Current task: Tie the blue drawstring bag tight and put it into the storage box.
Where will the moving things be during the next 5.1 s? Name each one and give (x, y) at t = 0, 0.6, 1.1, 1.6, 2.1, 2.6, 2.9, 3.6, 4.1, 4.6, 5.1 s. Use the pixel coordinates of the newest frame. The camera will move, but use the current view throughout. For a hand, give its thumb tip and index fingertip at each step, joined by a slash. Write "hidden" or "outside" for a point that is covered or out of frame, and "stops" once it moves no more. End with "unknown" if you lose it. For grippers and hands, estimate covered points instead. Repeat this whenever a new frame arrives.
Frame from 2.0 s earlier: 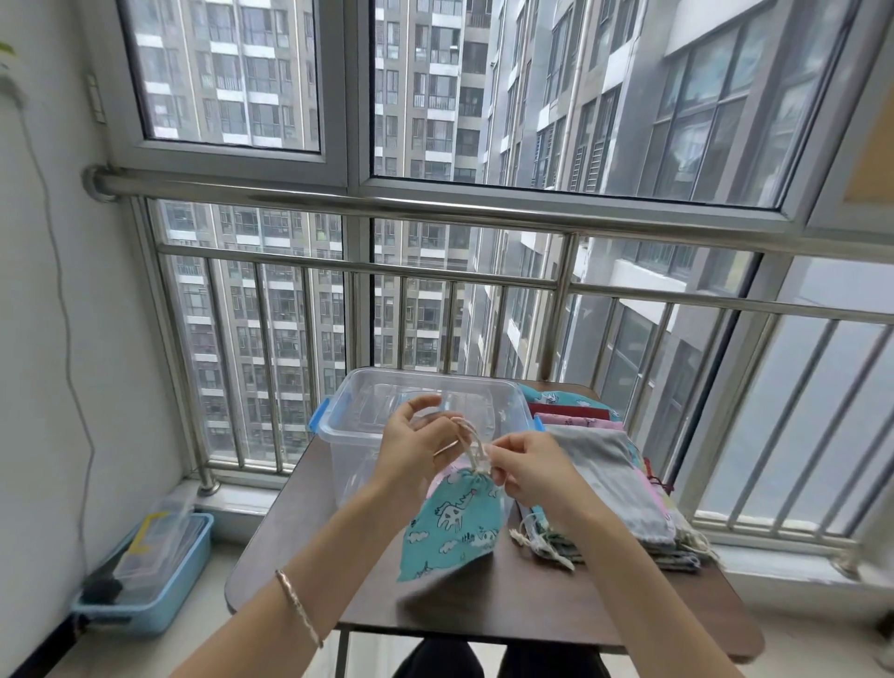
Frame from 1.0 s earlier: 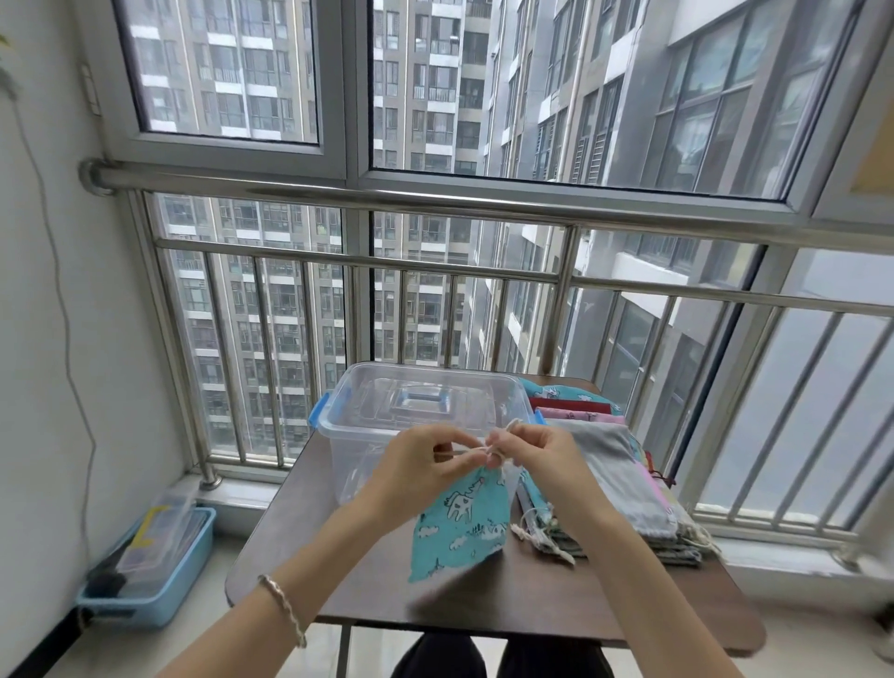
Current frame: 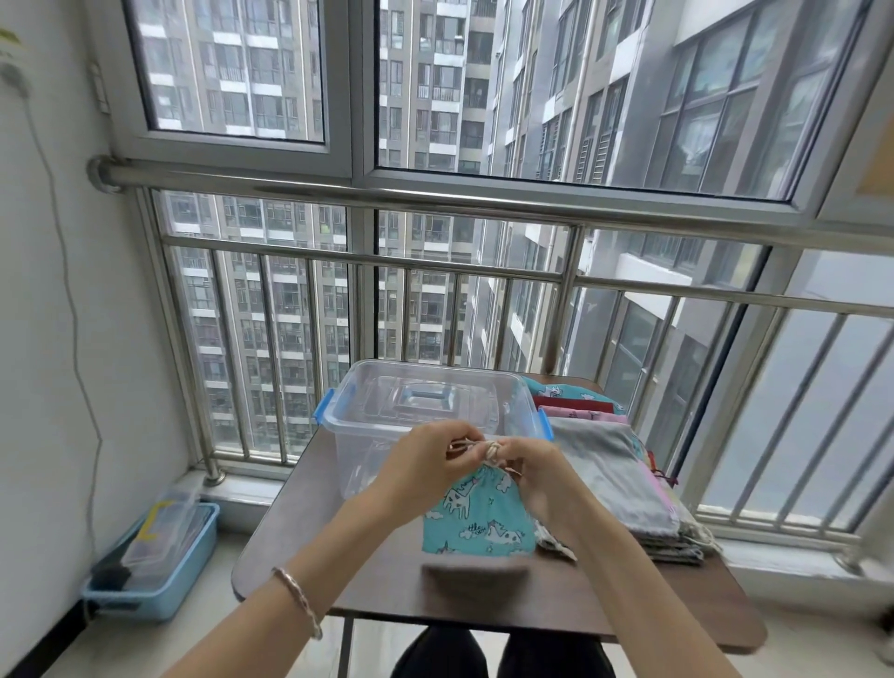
blue patterned drawstring bag: (479, 514) (472, 514) (477, 516) (468, 529) (466, 530) (460, 532) (461, 532) (462, 529) (469, 529) stops
left hand: (485, 444)/(483, 456) (482, 437)/(483, 455) (462, 447)/(461, 459) (473, 451)/(474, 466) (480, 456)/(484, 450) (490, 459)/(499, 432) (486, 468)/(473, 427) (484, 459)/(484, 456) (486, 449)/(485, 464) (485, 453)/(489, 473) (468, 452)/(468, 473)
right hand: (495, 463)/(486, 465) (488, 449)/(485, 442) (517, 457)/(516, 460) (483, 457)/(495, 494) (491, 474)/(487, 481) (482, 478)/(476, 482) (480, 476)/(480, 456) (474, 466)/(470, 473) (483, 461)/(479, 474) (474, 456)/(478, 453) (474, 477)/(485, 465)

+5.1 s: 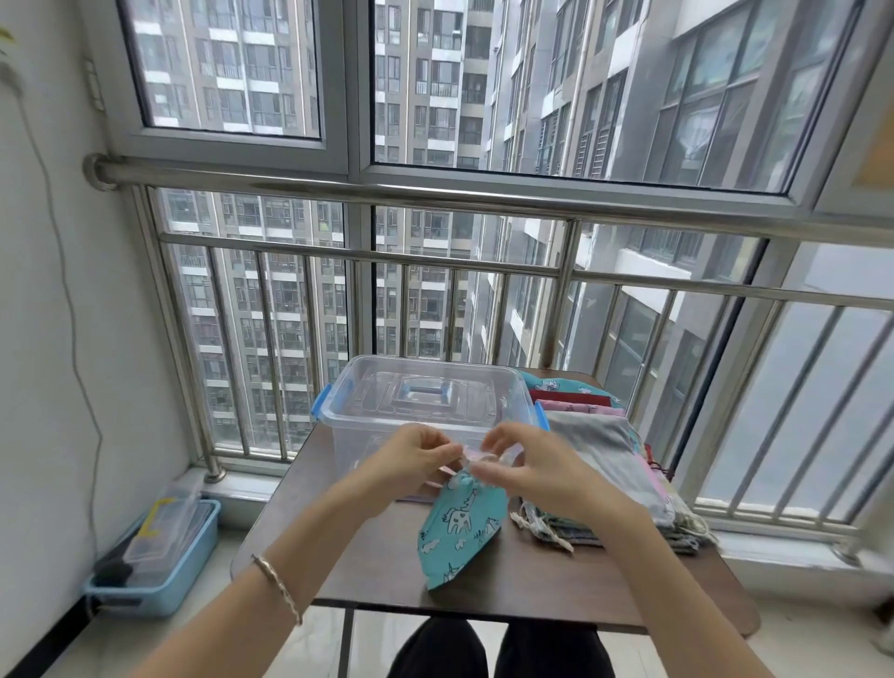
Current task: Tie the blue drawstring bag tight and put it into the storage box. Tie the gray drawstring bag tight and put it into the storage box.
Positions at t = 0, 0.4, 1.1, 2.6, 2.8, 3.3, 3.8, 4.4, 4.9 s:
blue patterned drawstring bag: (461, 524) (466, 427) (446, 417) (436, 463) stops
gray drawstring bag: (612, 454) (612, 454) (612, 454) (612, 454) (632, 454) (684, 402) (659, 478) (489, 482) (501, 475)
left hand: (464, 445)/(463, 465) (440, 400)/(450, 422) (415, 407)/(429, 406) (599, 486)/(590, 471) (578, 492)/(583, 490) (612, 391)/(613, 400) (551, 374)/(545, 380) (361, 381)/(358, 405) (424, 327)/(448, 337)
right hand: (469, 469)/(481, 457) (485, 370)/(486, 366) (479, 414)/(480, 419) (618, 457)/(613, 452) (660, 534)/(649, 511) (695, 362)/(674, 362) (629, 364)/(652, 388) (563, 418)/(582, 446) (547, 342)/(512, 359)

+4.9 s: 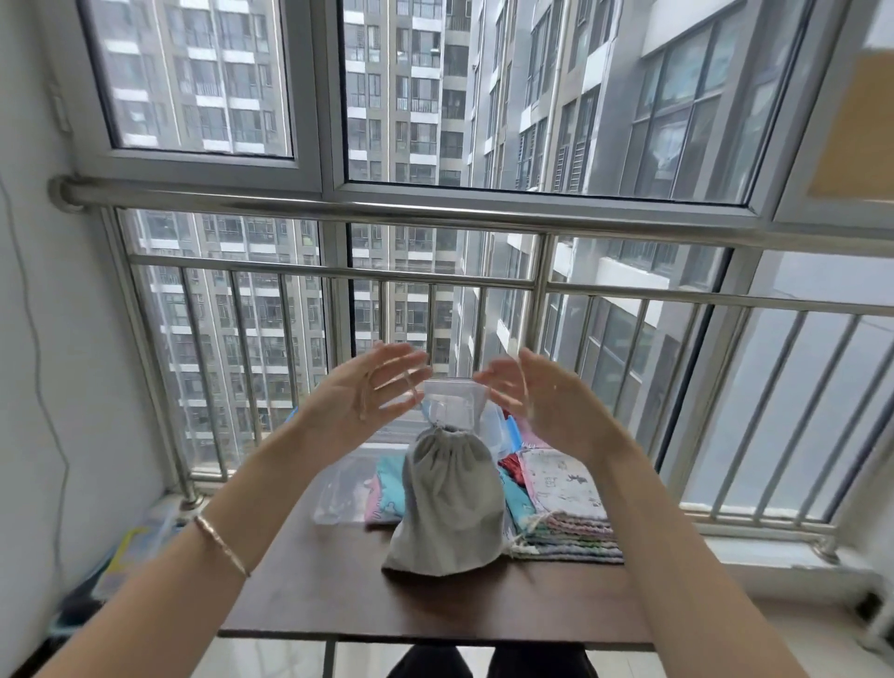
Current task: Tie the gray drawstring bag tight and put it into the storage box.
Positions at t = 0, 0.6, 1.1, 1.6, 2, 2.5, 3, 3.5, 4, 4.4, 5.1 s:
gray drawstring bag: (450, 503) (451, 523) (454, 513) (456, 512) (454, 517) (456, 506) (460, 524) stops
left hand: (389, 348)/(414, 357) (469, 378)/(472, 394) (478, 406)/(475, 439) (462, 411)/(460, 434) (464, 412)/(462, 433) (462, 402)/(460, 418) (428, 428)/(425, 418) (484, 379)/(486, 394) (469, 434)/(465, 429) (397, 443)/(402, 453) (485, 426)/(482, 434)
right hand: (512, 359)/(480, 376) (426, 418)/(422, 440) (461, 395)/(455, 410) (484, 432)/(457, 421) (490, 437)/(473, 444) (519, 357)/(489, 379) (475, 412)/(481, 435) (464, 402)/(463, 438) (493, 390)/(476, 415) (475, 399)/(465, 425) (478, 406)/(479, 405)

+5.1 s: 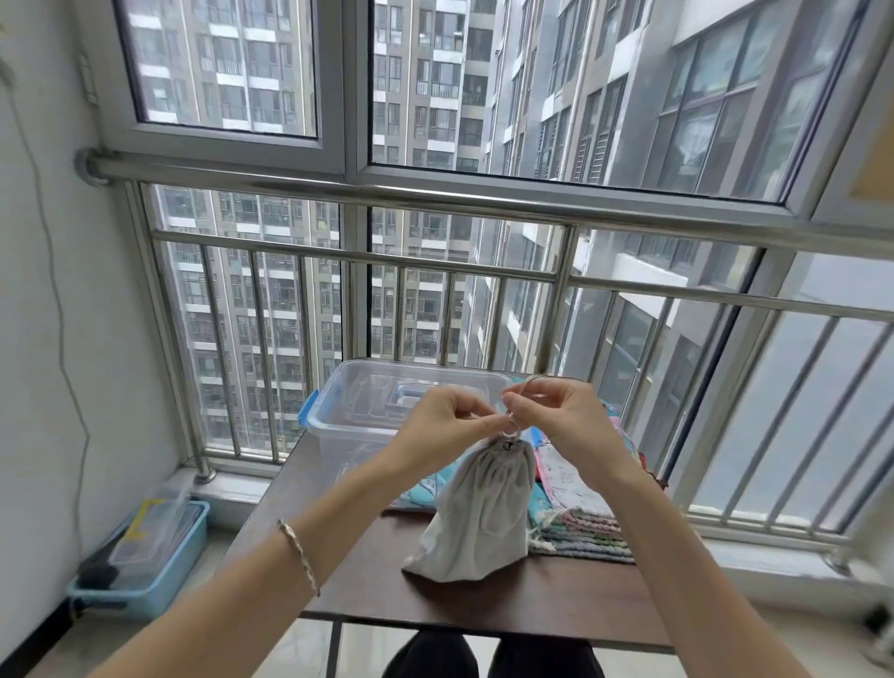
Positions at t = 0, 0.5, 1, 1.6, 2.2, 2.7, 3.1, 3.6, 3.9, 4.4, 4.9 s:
left hand: (510, 419)/(506, 427) (509, 410)/(501, 424) (502, 397)/(499, 422) (500, 397)/(504, 414) (468, 401)/(472, 416) (487, 419)/(487, 430) (484, 404)/(486, 396) (491, 427)/(501, 393) (487, 427)/(475, 403) (485, 434)/(480, 399) (490, 412)/(488, 424)
right hand: (504, 398)/(504, 397) (510, 418)/(500, 424) (508, 420)/(499, 410) (491, 422)/(490, 409) (521, 427)/(523, 437) (487, 429)/(488, 442) (485, 435)/(491, 448) (485, 438)/(497, 446) (484, 437)/(485, 439) (487, 421)/(480, 429) (492, 427)/(482, 432)

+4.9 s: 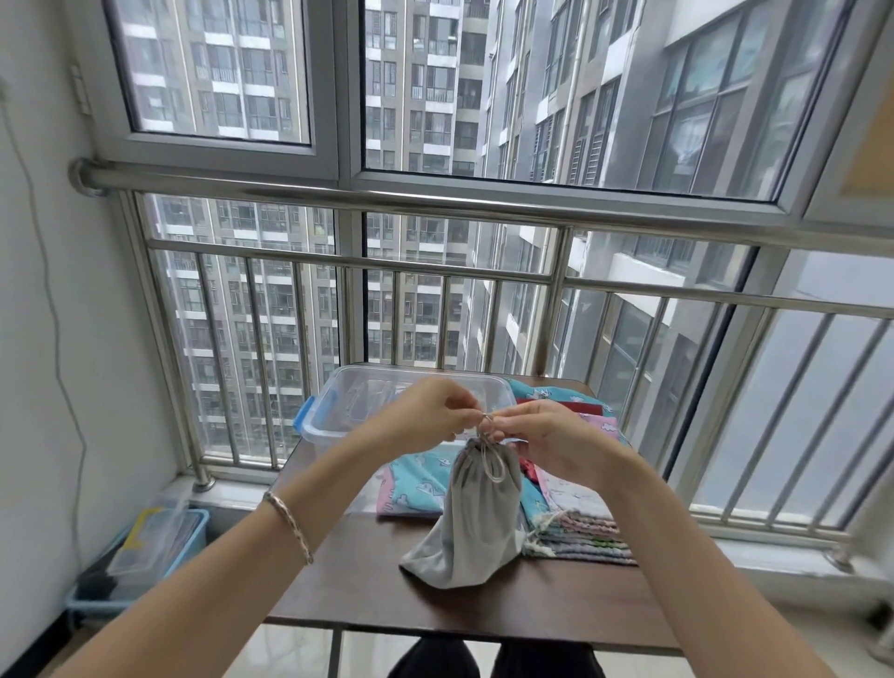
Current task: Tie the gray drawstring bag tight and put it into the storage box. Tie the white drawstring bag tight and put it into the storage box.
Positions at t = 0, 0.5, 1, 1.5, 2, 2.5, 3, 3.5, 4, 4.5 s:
gray drawstring bag: (472, 516) (471, 515) (470, 519) (473, 517) (482, 457) (481, 324) (434, 417) (424, 469) (430, 480) (430, 480)
white printed drawstring bag: (568, 492) (568, 492) (568, 492) (568, 492) (568, 492) (568, 492) (568, 492) (568, 492) (568, 492) (612, 482)
left hand: (484, 416)/(482, 428) (485, 420)/(489, 427) (489, 422)/(492, 431) (450, 406)/(451, 413) (436, 360)/(457, 390) (437, 343)/(457, 364) (394, 435)/(396, 406) (422, 481)/(411, 473) (521, 374)/(517, 383) (570, 508)/(572, 499)
right hand: (486, 431)/(477, 436) (482, 426)/(495, 426) (483, 429)/(483, 434) (512, 454)/(521, 461) (485, 373)/(482, 360) (536, 263)/(534, 254) (486, 426)/(481, 419) (464, 438)/(466, 437) (542, 360)/(519, 368) (642, 538)/(623, 518)

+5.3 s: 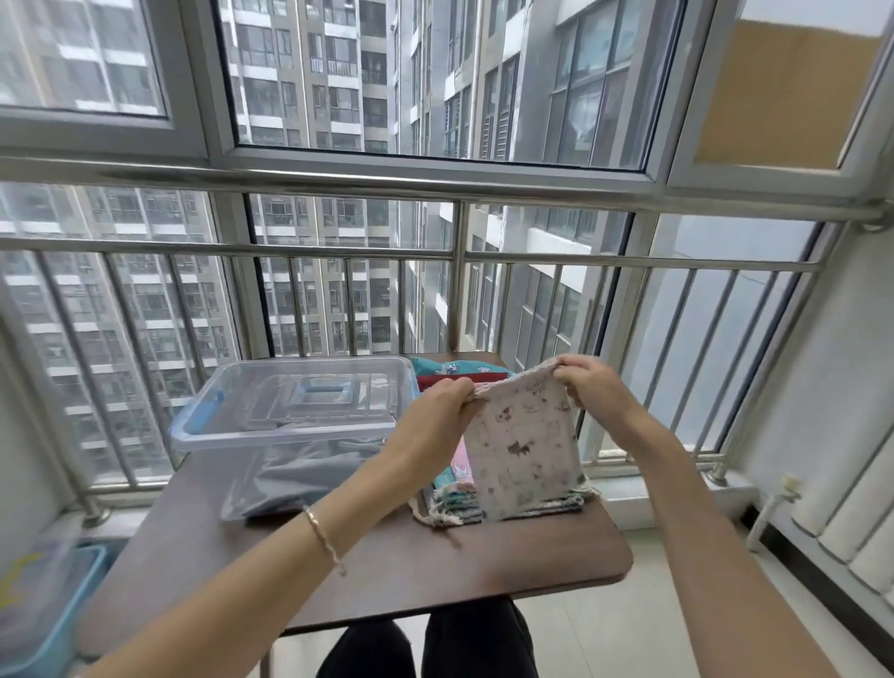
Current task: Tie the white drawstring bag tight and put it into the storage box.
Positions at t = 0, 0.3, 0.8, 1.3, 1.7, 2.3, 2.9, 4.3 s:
white printed drawstring bag: (521, 440) (412, 519) (343, 515) (331, 522) (323, 522) (319, 516) (327, 506) (317, 507)
left hand: (482, 398)/(469, 415) (387, 444)/(391, 462) (270, 437)/(274, 467) (344, 416)/(364, 393) (378, 411)/(387, 390) (376, 447)/(377, 452) (374, 448)/(376, 445) (365, 430)/(370, 435)
right hand: (555, 371)/(541, 388) (453, 416)/(475, 444) (452, 407)/(460, 440) (376, 446)/(357, 425) (359, 421)/(351, 458) (361, 422)/(362, 433) (362, 418)/(365, 429) (370, 408)/(358, 417)

